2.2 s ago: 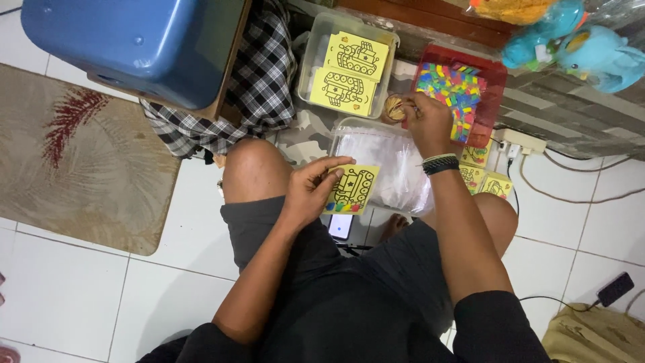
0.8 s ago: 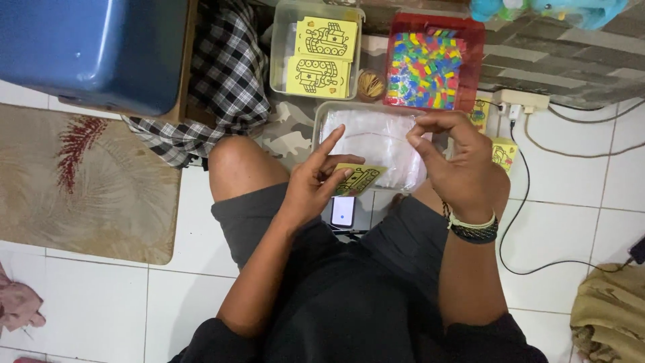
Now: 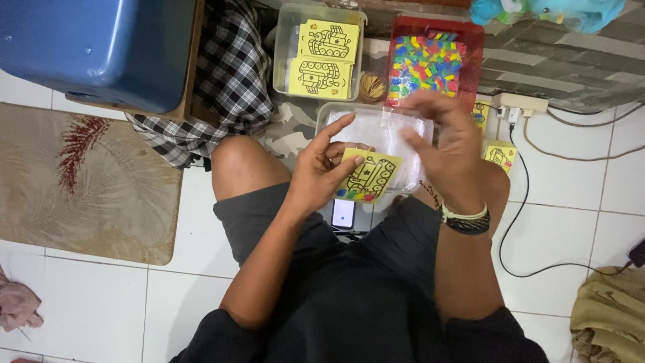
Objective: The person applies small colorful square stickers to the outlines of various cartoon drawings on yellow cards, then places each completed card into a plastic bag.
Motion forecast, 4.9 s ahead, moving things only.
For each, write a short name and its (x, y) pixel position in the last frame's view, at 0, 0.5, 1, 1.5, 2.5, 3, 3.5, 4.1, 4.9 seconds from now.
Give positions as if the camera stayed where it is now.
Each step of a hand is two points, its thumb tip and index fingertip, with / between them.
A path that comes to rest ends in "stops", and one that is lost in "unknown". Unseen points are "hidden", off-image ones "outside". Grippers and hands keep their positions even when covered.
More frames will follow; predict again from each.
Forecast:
bagged yellow tank card with colored pieces: (368, 175) (376, 156) (372, 146) (376, 158) (361, 153) (359, 163) (369, 150) (418, 137) (529, 198)
left hand: (359, 161)/(350, 115) (364, 148)/(357, 101) (358, 129)/(367, 110) (359, 157)/(365, 119) (342, 145)/(347, 138) (341, 162)/(338, 156) (348, 150)/(343, 145) (380, 142)/(375, 122) (343, 181)/(343, 145)
right hand: (402, 125)/(410, 97) (412, 133)/(409, 134) (399, 133)/(397, 134) (411, 129)/(403, 141) (388, 149)/(391, 145) (394, 144)/(395, 143) (389, 148)/(394, 146) (426, 147)/(432, 143) (525, 211)/(531, 210)

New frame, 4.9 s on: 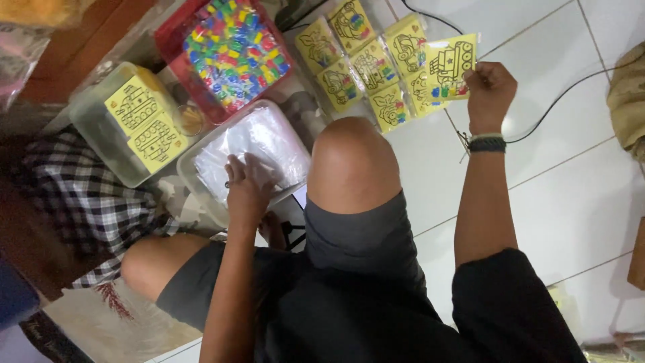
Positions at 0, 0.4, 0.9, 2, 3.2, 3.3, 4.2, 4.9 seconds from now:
bagged yellow tank card with colored pieces: (450, 69) (403, 104) (392, 114) hidden (348, 73) stops
clear plastic bag: hidden hidden hidden hidden (213, 187) (208, 186) (216, 199) (207, 211)
left hand: (273, 184)/(246, 155) (276, 185)/(249, 154) (279, 183)/(254, 155) (240, 171)/(232, 159) (214, 205)/(212, 193) (212, 204)/(207, 192) (208, 207)/(204, 194) (223, 201)/(197, 177)
right hand: (469, 75)/(473, 71) (416, 104)/(422, 99) (405, 107)/(409, 103) (272, 128)/(278, 134) (220, 176)/(222, 163) (212, 174)/(203, 138) (230, 207)/(226, 197) (193, 229)/(182, 218)

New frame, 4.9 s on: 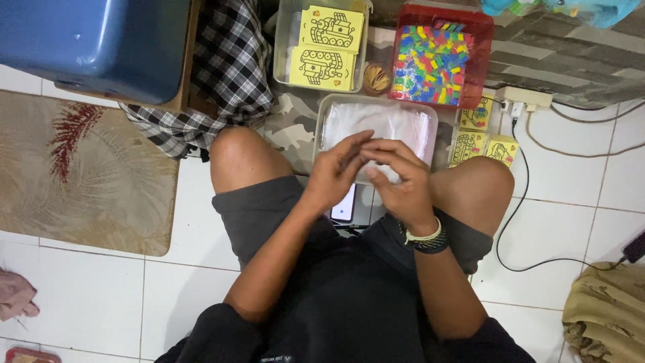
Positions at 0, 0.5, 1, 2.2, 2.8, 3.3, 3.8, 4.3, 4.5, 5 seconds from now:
yellow tank drawing card: (321, 69) (321, 69) (321, 69) (321, 69) (321, 69) (310, 67) (318, 43) (404, 64) (404, 98) (417, 137)
clear plastic bag: (367, 159) (372, 159) (373, 161) (363, 151) (338, 146) (325, 145) (322, 139) (338, 133) (362, 147) (388, 155)
left hand: (366, 161)/(373, 131) (363, 171)/(371, 156) (363, 173)/(368, 162) (353, 167)/(359, 159) (323, 168)/(327, 161) (311, 166)/(315, 161) (309, 161)/(312, 154) (318, 150)/(323, 144) (344, 162)/(348, 155) (367, 172)/(373, 165)
right hand: (362, 165)/(361, 151) (370, 173)/(374, 154) (390, 151)/(405, 128) (372, 161)/(377, 160) (337, 69)/(329, 57) (319, 58)/(307, 44) (322, 44)/(322, 36) (445, 68)/(469, 76) (441, 106)/(460, 117) (444, 131)/(458, 118)

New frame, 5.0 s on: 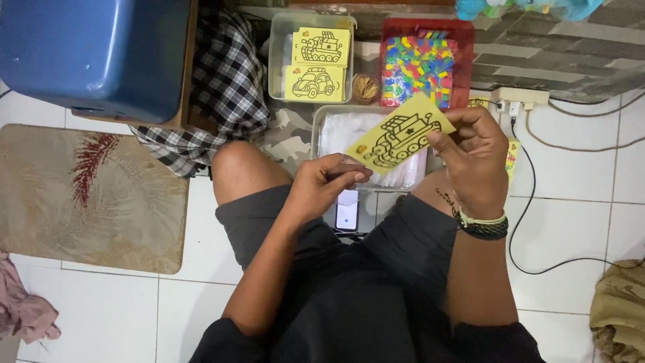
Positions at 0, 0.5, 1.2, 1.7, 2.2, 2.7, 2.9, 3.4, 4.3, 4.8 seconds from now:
yellow tank drawing card: (399, 135) (378, 157) (359, 186) (385, 142) (380, 139) (365, 171) (356, 177) (342, 163) (340, 158) (349, 154)
clear plastic bag: (379, 157) (376, 158) (361, 180) (397, 136) (392, 133) (370, 165) (361, 167) (346, 153) (341, 148) (350, 145)
strip of colorful squares: hidden hidden hidden hidden hidden hidden hidden hidden (421, 99) (436, 108)
left hand: (360, 175)/(365, 168) (363, 176)/(364, 165) (366, 175)/(367, 166) (354, 164)/(348, 151) (350, 155)/(340, 149) (355, 179)/(349, 134) (347, 176)/(351, 163) (332, 161)/(334, 156) (332, 157)/(329, 150) (337, 156)/(337, 146)
right hand: (428, 130)/(441, 117) (403, 140)/(409, 133) (378, 166)/(381, 159) (430, 126)/(435, 126) (418, 128)/(421, 129) (389, 147)/(389, 151) (375, 152)/(376, 152) (435, 87)/(430, 89) (429, 93)/(431, 93) (451, 107)/(459, 102)

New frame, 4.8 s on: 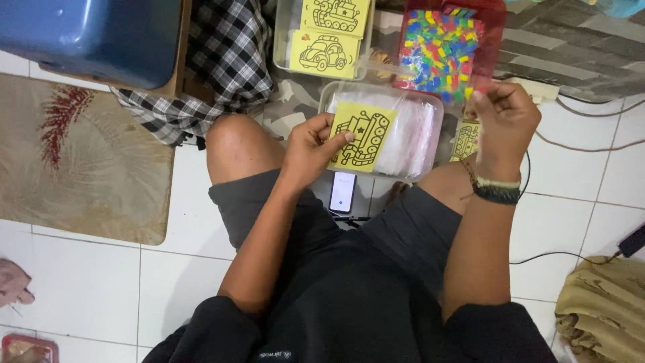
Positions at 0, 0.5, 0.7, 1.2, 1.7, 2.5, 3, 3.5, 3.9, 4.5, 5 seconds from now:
yellow tank drawing card: (361, 137) (370, 145) (371, 146) (376, 150) (377, 144) (407, 106) (410, 103) (404, 109) (402, 121) (387, 146) (391, 151)
clear plastic bag: (364, 128) (375, 137) (376, 138) (379, 141) (383, 133) (426, 93) (426, 92) (420, 99) (417, 109) (390, 139) (394, 143)
strip of colorful squares: (459, 96) (426, 102) (404, 117) (394, 131) (376, 156) (396, 130) (398, 124) (391, 130) (393, 140) (383, 156) (389, 162)
left hand: (349, 138)/(350, 127) (356, 146)/(358, 138) (356, 149)/(359, 138) (359, 153)/(364, 141) (363, 148)/(364, 136) (369, 138)/(361, 129) (363, 130)/(361, 127) (364, 132)/(359, 126) (368, 135)/(356, 103) (381, 125)/(381, 121) (376, 141)/(389, 122)
right hand: (475, 96)/(485, 92) (438, 101)/(450, 96) (413, 110)/(419, 105) (401, 123)/(406, 114) (433, 128)/(451, 94) (435, 116)/(439, 118) (424, 120)/(430, 121) (415, 130)/(422, 131) (447, 116)/(443, 122) (421, 121)/(416, 126) (429, 118)/(418, 129)

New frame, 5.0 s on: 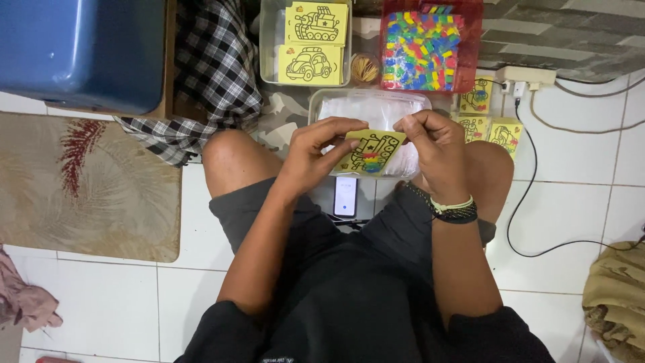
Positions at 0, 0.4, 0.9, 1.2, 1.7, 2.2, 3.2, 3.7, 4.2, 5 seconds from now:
yellow tank drawing card: (371, 151) (368, 145) (372, 146) (375, 146) (384, 143) (388, 131) (557, 136) (497, 170) (495, 165) (495, 165)
clear plastic bag: (373, 143) (370, 137) (374, 141) (375, 144) (384, 143) (388, 131) (557, 136) (497, 170) (495, 165) (495, 165)
strip of colorful squares: (371, 162) (369, 155) (372, 154) (376, 153) (381, 150) (385, 140) (532, 156) (491, 181) (488, 186) hidden
left hand: (355, 143)/(364, 124) (352, 134)/(357, 118) (354, 133)/(360, 120) (361, 133)/(362, 126) (368, 130)/(366, 127) (369, 121)/(370, 116) (336, 164)/(335, 133) (340, 163)/(342, 130) (335, 153)/(347, 126) (347, 133)/(347, 133)
right hand: (405, 116)/(397, 127) (392, 138)/(401, 112) (399, 137)/(401, 129) (403, 138)/(404, 133) (409, 137)/(412, 129) (413, 125)/(415, 123) (566, 150)/(574, 150) (506, 173)/(507, 170) (505, 172)/(511, 166) (545, 119)/(542, 121)

